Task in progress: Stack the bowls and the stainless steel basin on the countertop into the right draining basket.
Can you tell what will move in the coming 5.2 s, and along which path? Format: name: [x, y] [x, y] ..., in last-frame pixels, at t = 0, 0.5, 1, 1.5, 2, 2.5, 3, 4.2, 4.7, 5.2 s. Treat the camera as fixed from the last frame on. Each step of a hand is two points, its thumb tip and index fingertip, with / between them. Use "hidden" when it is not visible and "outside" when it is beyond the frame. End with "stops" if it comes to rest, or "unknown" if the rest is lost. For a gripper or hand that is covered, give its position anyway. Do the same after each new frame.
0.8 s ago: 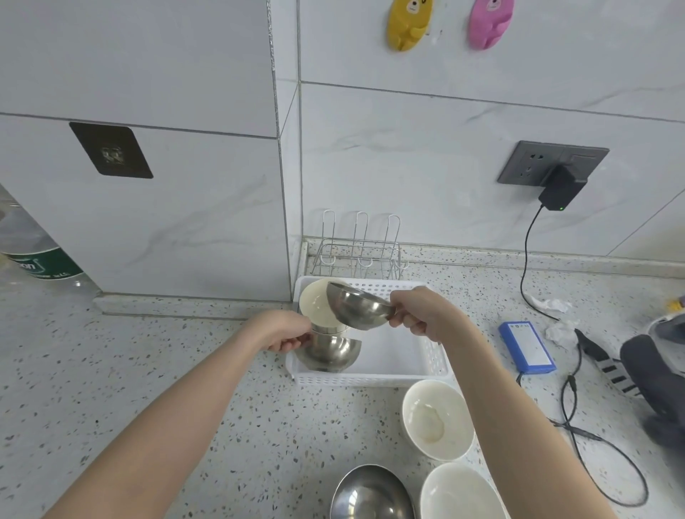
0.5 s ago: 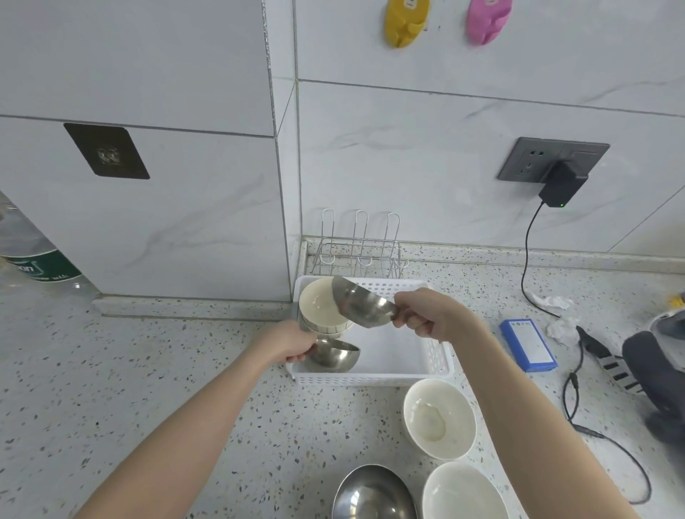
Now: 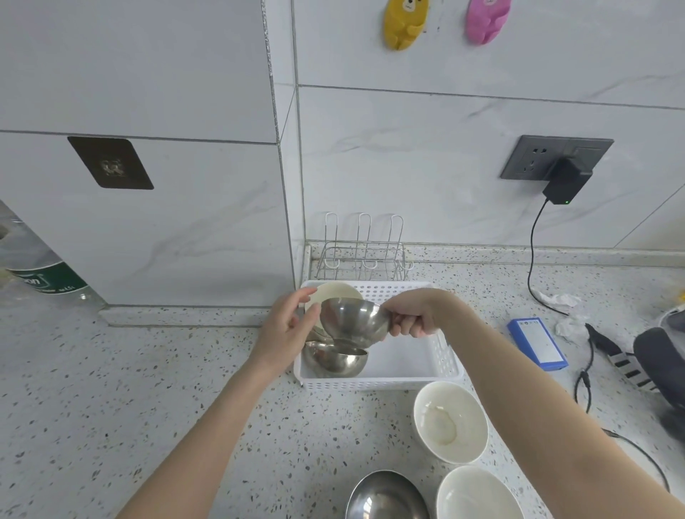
small stainless steel bowl: [354, 321] [353, 325] [347, 327] [344, 341] stops
white ceramic bowl: [449, 422] [449, 422] [449, 422] [449, 422] [449, 422] [449, 422] [449, 422] [445, 421] [392, 336] [359, 309]
white ceramic bowl: [477, 497] [477, 497] [477, 497] [477, 497] [477, 497] [477, 497] [477, 497] [524, 445] [463, 303] [406, 309]
left hand: [318, 303]/[319, 288] [335, 312]/[338, 301] [327, 317]/[331, 306] [321, 339]/[329, 322] [335, 357]/[332, 331] [318, 347]/[324, 341] [358, 452]/[355, 463] [419, 425]/[419, 430] [365, 354]/[371, 357] [341, 331]/[349, 332]
right hand: [381, 328]/[384, 338] [378, 334]/[382, 350] [377, 331]/[374, 348] [373, 334]/[372, 338] [370, 334]/[367, 355] [405, 338]/[398, 351] [514, 452]/[503, 463] [567, 455]/[608, 475] [501, 326]/[491, 331] [433, 320]/[428, 327]

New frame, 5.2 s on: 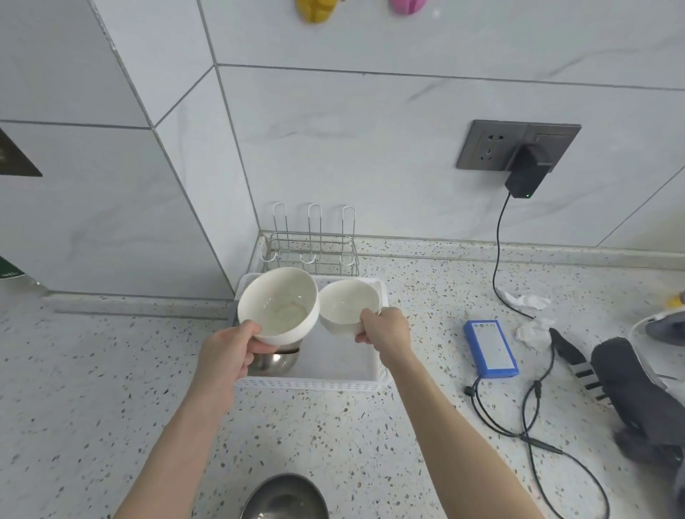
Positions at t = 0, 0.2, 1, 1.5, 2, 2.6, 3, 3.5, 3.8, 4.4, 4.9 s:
white ceramic bowl: [278, 306] [278, 301] [297, 304] [342, 313] [345, 305] stops
white ceramic bowl: [349, 306] [345, 311] [350, 315] hidden hidden [341, 335] stops
stainless steel basin: [285, 500] [285, 500] [285, 500] [285, 500] [285, 500] [285, 500] [285, 500] outside [294, 474] [326, 383] [339, 355]
left hand: [256, 329]/[266, 330] [258, 323]/[267, 325] [274, 320]/[282, 331] [317, 319]/[322, 332] [333, 325]/[313, 301] [324, 333]/[316, 315] [270, 399]/[271, 412] outside [253, 492]/[258, 495] [295, 351]/[295, 363] [329, 340]/[317, 339]
right hand: [369, 320]/[364, 327] [364, 323]/[370, 323] [367, 319]/[365, 323] [378, 322]/[370, 308] [370, 312]/[373, 303] [367, 318]/[371, 308] [362, 375]/[354, 359] [344, 488]/[334, 477] [349, 472]/[332, 455] [333, 397]/[348, 386] [335, 351]/[352, 353]

